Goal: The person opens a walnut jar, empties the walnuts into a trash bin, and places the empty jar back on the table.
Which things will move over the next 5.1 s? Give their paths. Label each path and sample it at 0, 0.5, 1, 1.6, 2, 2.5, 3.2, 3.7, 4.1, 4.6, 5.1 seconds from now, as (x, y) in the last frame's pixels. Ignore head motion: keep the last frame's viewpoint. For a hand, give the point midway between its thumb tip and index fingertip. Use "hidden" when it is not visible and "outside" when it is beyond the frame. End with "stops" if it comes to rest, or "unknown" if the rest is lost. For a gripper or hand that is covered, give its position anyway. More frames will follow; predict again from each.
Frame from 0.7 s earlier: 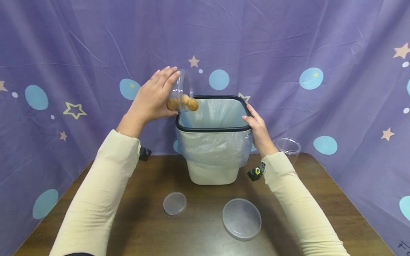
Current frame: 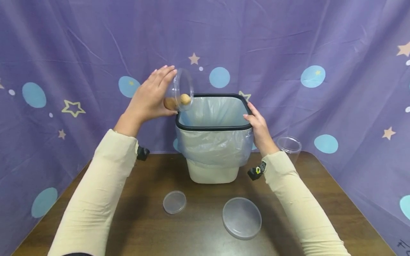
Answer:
wide clear plastic jar: (177, 90) (178, 90) (181, 90) (179, 89) (178, 89) (178, 90) (181, 86) (184, 87) (188, 87) (184, 89) (180, 84)
brown walnuts: (177, 102) (178, 102) (181, 103) (178, 104) (178, 103) (178, 103) (182, 99) (183, 103) (187, 103) (206, 124) hidden

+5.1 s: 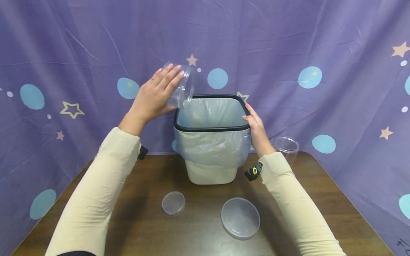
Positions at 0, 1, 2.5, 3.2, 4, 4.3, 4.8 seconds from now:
wide clear plastic jar: (178, 85) (169, 87) (152, 142) (166, 171) (184, 202) (188, 212) (192, 220)
left hand: (174, 93) (162, 91) (141, 143) (154, 171) (171, 200) (174, 207) (179, 212)

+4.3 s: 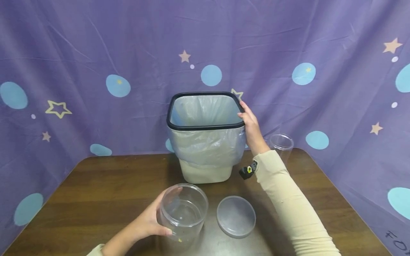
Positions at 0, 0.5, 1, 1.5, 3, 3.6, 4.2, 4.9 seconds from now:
wide clear plastic jar: (183, 213) (187, 221) (193, 224) (193, 223) stops
left hand: (169, 208) (174, 212) (178, 217) (179, 217) (180, 218) (177, 216) (167, 208) (152, 188)

